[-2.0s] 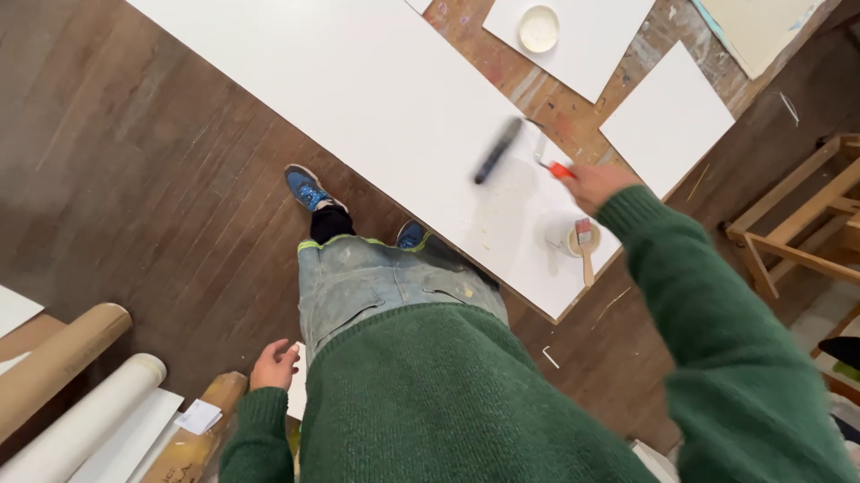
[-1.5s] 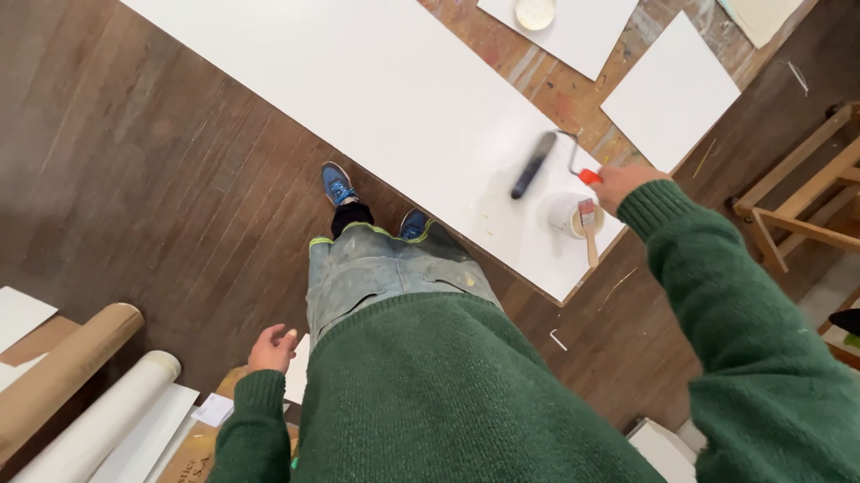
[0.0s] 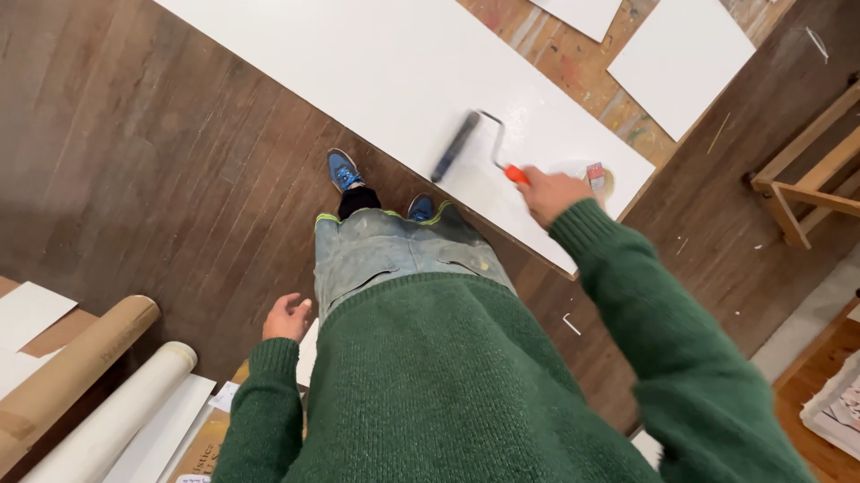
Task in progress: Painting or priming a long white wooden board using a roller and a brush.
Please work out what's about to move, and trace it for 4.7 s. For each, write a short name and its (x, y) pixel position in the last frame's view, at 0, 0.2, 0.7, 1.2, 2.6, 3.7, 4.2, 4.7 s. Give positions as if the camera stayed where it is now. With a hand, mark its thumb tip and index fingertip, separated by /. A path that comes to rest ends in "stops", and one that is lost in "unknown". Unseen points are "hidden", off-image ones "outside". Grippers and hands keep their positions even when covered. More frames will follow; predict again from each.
paint roller with orange handle: (486, 144) (486, 155) (477, 150) (476, 153) (551, 113) (487, 110) (441, 157) (485, 163)
left hand: (308, 303)/(296, 296) (305, 301)/(295, 294) (306, 297)/(296, 290) (296, 307)/(285, 301) (302, 319)/(291, 316) (308, 249)/(298, 238) (456, 200)/(465, 197) (492, 215)/(494, 178)
right hand: (521, 185)/(529, 181) (518, 195)/(527, 193) (510, 191)/(518, 184) (504, 192)/(509, 185) (586, 141)/(592, 143) (513, 160)/(516, 151) (466, 231)/(476, 221) (541, 235)/(479, 270)

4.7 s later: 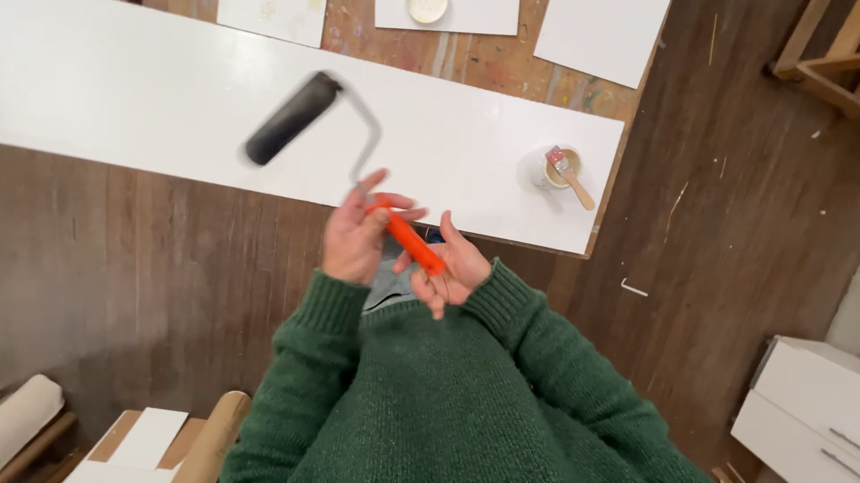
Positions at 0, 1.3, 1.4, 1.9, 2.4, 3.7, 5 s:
paint roller with orange handle: (356, 161) (350, 190) (350, 193) (357, 197) (360, 196) (357, 196) (360, 204)
small white square panel: (603, 20) (603, 20) (603, 20) (603, 20) (603, 20) outside outside
left hand: (381, 207)/(378, 172) (350, 225)/(344, 209) (350, 227)/(344, 211) (363, 230)/(352, 218) (367, 230)/(354, 216) stops
right hand: (451, 209)/(398, 265) (526, 184)/(574, 134) (515, 177)/(556, 129) (503, 171)/(538, 120) (511, 164)/(549, 110) (577, 66)/(572, 38) (535, 48)/(533, 22)

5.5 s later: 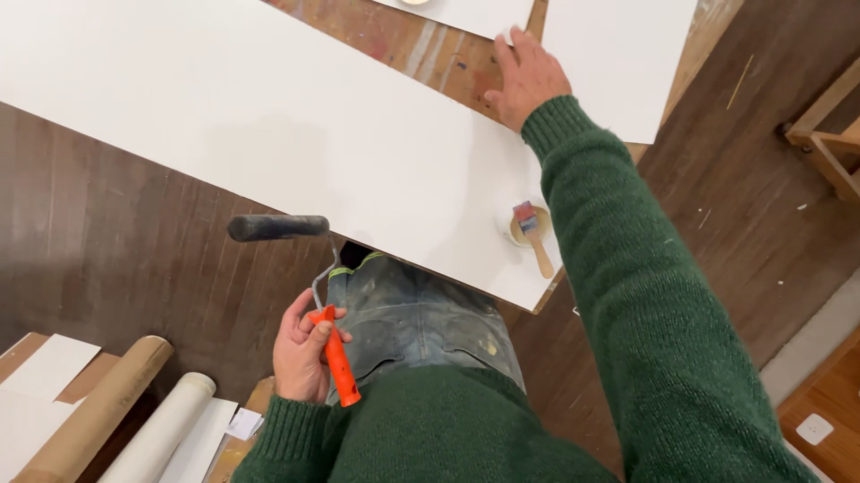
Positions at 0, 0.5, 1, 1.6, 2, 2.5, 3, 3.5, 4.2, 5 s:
paint roller with orange handle: (324, 272) (321, 264) (319, 256) (318, 246) (303, 229) (308, 227) (314, 229) (352, 254) (351, 266) (357, 261)
larger white rectangular panel: (468, 11) (478, 17) (488, 50) (564, 91) stops
white panel with yellowish stains: (266, 28) (266, 28) (266, 28) (266, 28) (266, 28) (565, 78) (744, 109) (627, 140) (546, 76) (513, 79)
round white jar lid: hidden (440, 28) (446, 78) hidden hidden hidden (477, 125) stops
left hand: (328, 322)/(313, 292) (325, 313)/(310, 283) (325, 306)/(310, 274) (321, 302)/(305, 261) (306, 288)/(288, 250) (310, 284)/(293, 244) (314, 286)/(301, 242) (348, 314)/(332, 272) (356, 324)/(335, 283) (361, 321)/(342, 279)
right hand: (488, 93)/(504, 37) (492, 130)/(510, 87) (503, 150)/(514, 137) (397, 36)/outside outside unknown

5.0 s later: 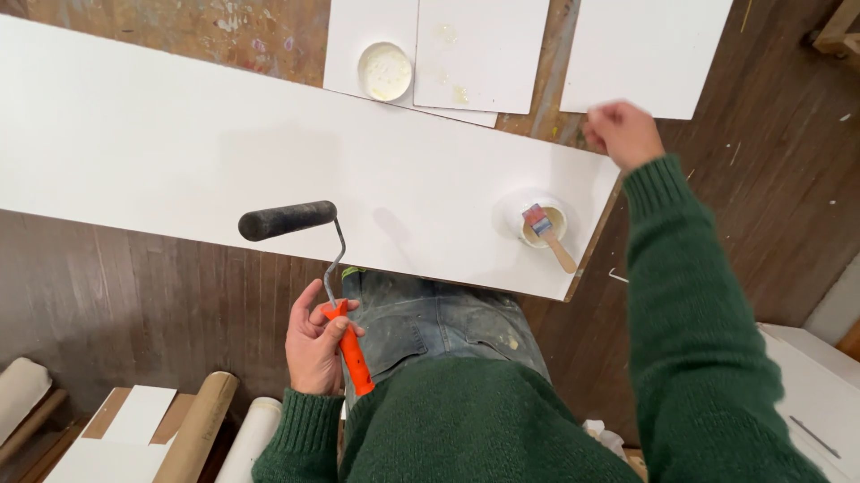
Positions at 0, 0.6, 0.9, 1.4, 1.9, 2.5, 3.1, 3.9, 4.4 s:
paint roller with orange handle: (331, 262) (345, 269) (345, 278) (346, 284) (345, 286) (364, 290) (366, 288) (372, 291) (374, 293)
small wooden-handled paintbrush: (551, 239) (531, 281) (541, 326) (532, 342) (568, 323) (595, 329) (635, 375) (543, 335) (538, 327)
left hand: (345, 317)/(322, 283) (358, 327)/(334, 288) (356, 333)/(332, 295) (359, 339)/(334, 301) (358, 341)/(332, 303) (365, 348)/(342, 306) (359, 334)/(344, 298) (366, 342)/(349, 303) (365, 345)/(349, 305)
right hand: (593, 116)/(591, 126) (543, 272)/(541, 265) (561, 279)/(561, 277) (551, 245)/(561, 245) (586, 252)/(581, 253) (577, 277)/(574, 279) (627, 264)/(622, 270) (538, 280)/(536, 281) (527, 277)/(524, 279)

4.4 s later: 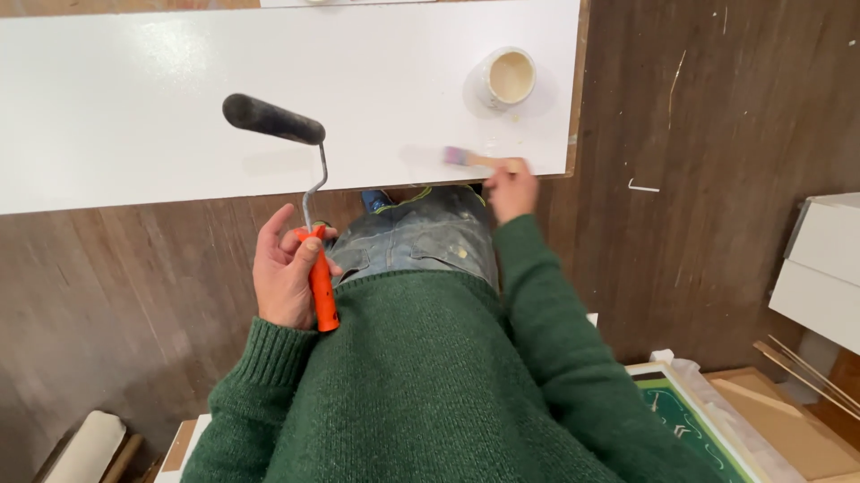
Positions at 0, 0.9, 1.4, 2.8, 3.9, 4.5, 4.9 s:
small wooden-handled paintbrush: (481, 161) (510, 170) (549, 93) (546, 163) (470, 142) (537, 58) (561, 87)
right hand: (503, 166)/(500, 169) (528, 175)/(526, 178) (571, 94)/(568, 105) (565, 171)/(564, 172) (498, 144)/(496, 149) (556, 52)/(559, 60) (584, 95)/(580, 100)

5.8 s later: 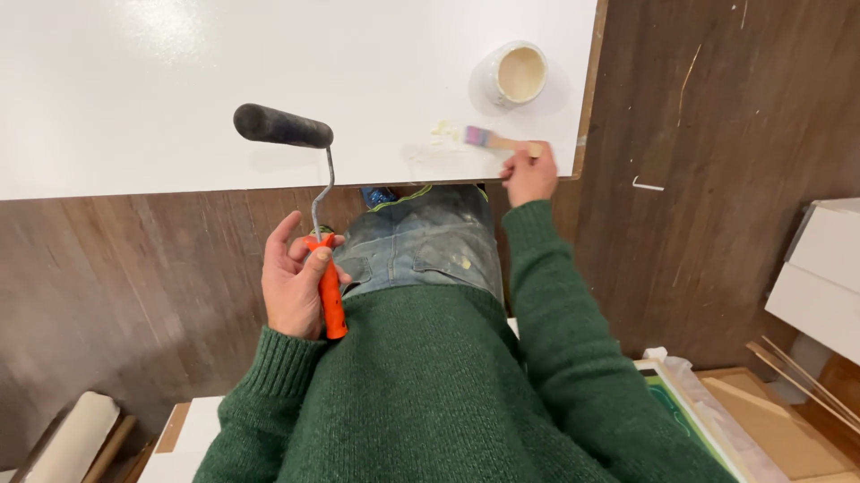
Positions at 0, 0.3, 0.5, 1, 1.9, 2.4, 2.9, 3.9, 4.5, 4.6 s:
small wooden-handled paintbrush: (503, 144) (590, 142) (589, 112) (609, 121) (515, 160) (552, 137) (556, 71) (544, 65) (563, 7) outside
right hand: (524, 148)/(523, 147) (602, 153)/(603, 137) (607, 119)/(603, 108) (629, 129)/(623, 117) (514, 180)/(511, 172) (570, 147)/(561, 146) (590, 58)/(566, 62) (579, 53)/(582, 36) (588, 5)/(584, 3) outside

